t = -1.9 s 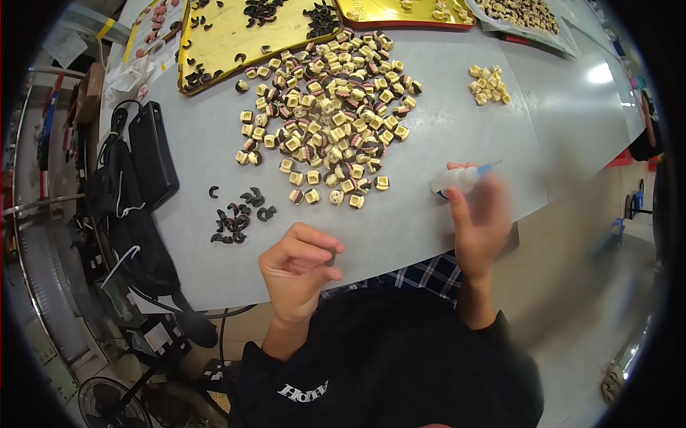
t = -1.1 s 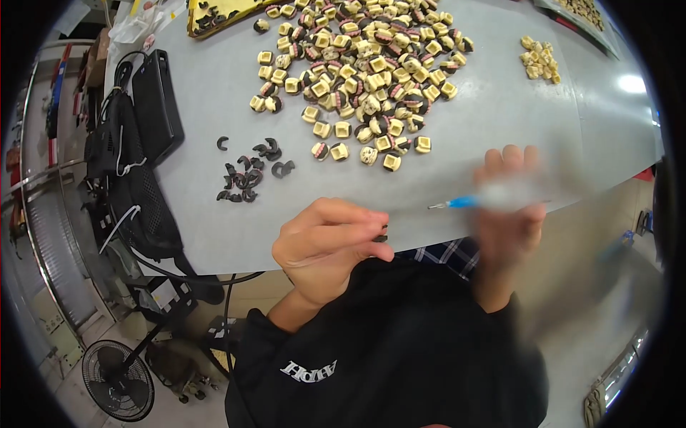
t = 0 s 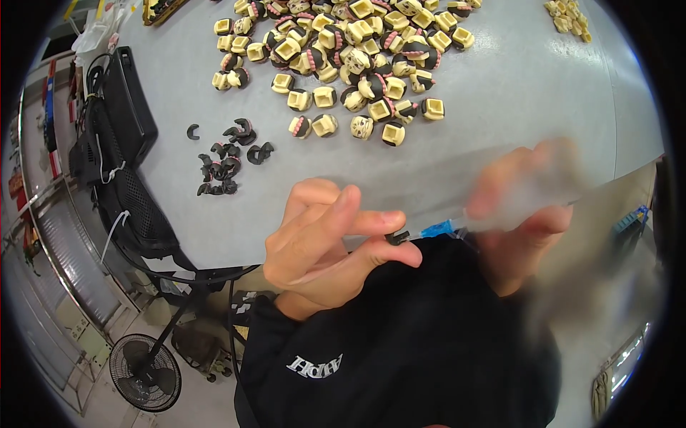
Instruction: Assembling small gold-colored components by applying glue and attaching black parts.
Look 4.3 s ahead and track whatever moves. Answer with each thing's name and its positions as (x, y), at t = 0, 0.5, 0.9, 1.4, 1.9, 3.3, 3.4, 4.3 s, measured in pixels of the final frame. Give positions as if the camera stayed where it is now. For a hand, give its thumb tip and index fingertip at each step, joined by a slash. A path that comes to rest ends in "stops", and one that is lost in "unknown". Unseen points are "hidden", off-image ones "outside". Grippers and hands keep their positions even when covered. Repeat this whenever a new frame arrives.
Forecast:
glue bottle with blue needle tip: (517, 200) (528, 192) (522, 196) (596, 170) (528, 121) (533, 120) stops
small black curved part: (398, 238) (399, 233) (397, 234) (379, 217) (349, 201) (382, 201) (380, 202) (396, 221)
small gold-colored component: hidden hidden hidden hidden hidden (654, 159) (645, 202) (437, 198)
left hand: (413, 254)/(355, 179) (417, 247)/(350, 166) (412, 249)/(342, 161) (395, 239)/(295, 151) (373, 207)/(297, 147) (399, 214)/(337, 151) (399, 213)/(337, 153) (405, 227)/(360, 179)
right hand: (569, 219)/(519, 142) (575, 215)/(527, 155) (566, 228)/(521, 145) (580, 192)/(597, 140) (512, 146)/(541, 97) unknown

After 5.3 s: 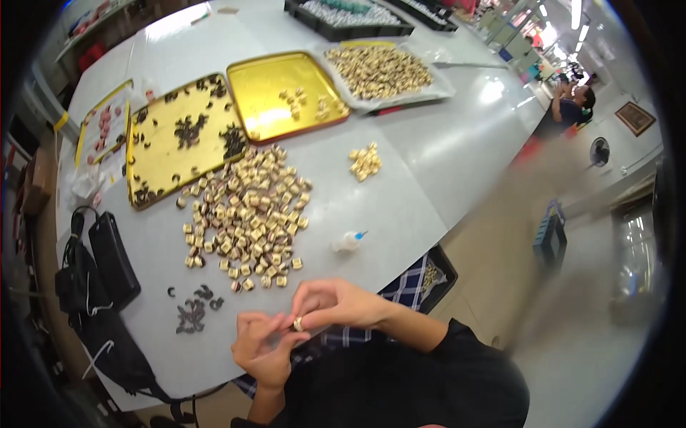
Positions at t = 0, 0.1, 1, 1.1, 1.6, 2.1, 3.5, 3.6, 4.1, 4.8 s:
small black curved part: (293, 327) (294, 328) hidden hidden hidden hidden hidden hidden hidden (280, 309)
small gold-colored component: (298, 323) (301, 325) (305, 316) (304, 316) hidden hidden hidden hidden hidden (284, 313)
left hand: (312, 332)/(284, 315) (312, 331)/(285, 314) (305, 321)/(297, 306) (307, 321)/(300, 306) (305, 322)/(307, 309) (310, 317)/(305, 301) (271, 316)/(268, 306) (273, 317)/(271, 307) (292, 323)/(286, 314) (278, 320)/(274, 312)
right hand: (307, 324)/(297, 312) (308, 325)/(298, 311) (305, 323)/(295, 300) (308, 320)/(298, 296) (314, 321)/(303, 294) (313, 313)/(302, 290) (300, 308)/(283, 301) (302, 305)/(284, 298) (302, 307)/(289, 305) (299, 318)/(290, 310)

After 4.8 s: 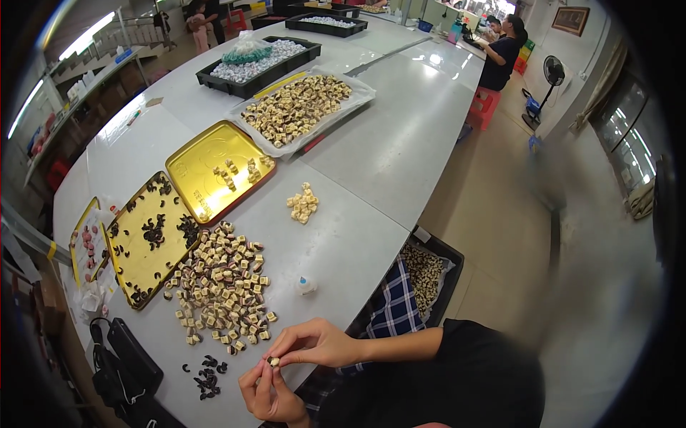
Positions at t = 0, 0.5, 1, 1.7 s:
left hand: (274, 368)/(266, 363) (276, 367)/(271, 364) (281, 368)/(276, 370) (231, 381)/(217, 376)
right hand: (287, 363)/(276, 359) (287, 359)/(279, 355) (286, 355)/(278, 347) (326, 321)/(320, 320)

